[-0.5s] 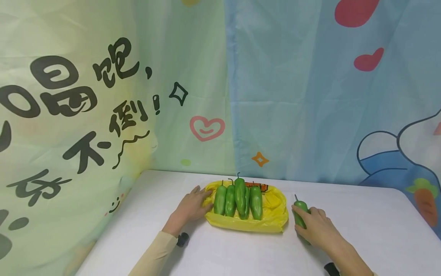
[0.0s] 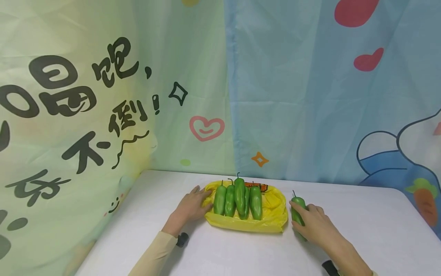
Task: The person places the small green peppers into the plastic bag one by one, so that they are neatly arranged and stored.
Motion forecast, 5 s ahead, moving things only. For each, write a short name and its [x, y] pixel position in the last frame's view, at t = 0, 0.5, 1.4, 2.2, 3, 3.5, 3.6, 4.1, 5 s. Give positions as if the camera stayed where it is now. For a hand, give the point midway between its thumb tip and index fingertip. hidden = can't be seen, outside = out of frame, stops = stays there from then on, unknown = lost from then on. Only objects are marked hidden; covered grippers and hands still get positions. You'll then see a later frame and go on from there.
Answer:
small green pepper: [299, 217] [297, 215] [293, 211] [284, 205] [275, 202] [269, 201] [268, 201] [263, 199] [256, 197]
right hand: [294, 211] [292, 208] [289, 204] [280, 198] [271, 196] [266, 195] [265, 194] [261, 193] [254, 190]

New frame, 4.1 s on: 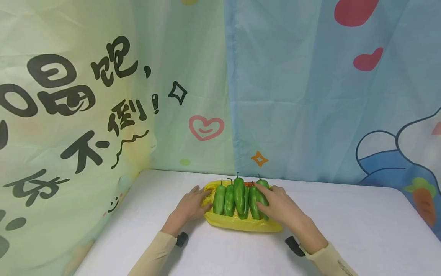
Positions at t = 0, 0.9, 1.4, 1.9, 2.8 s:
small green pepper: [263, 199] [256, 197] [253, 196] [252, 196] hidden
right hand: [260, 193] [253, 190] stops

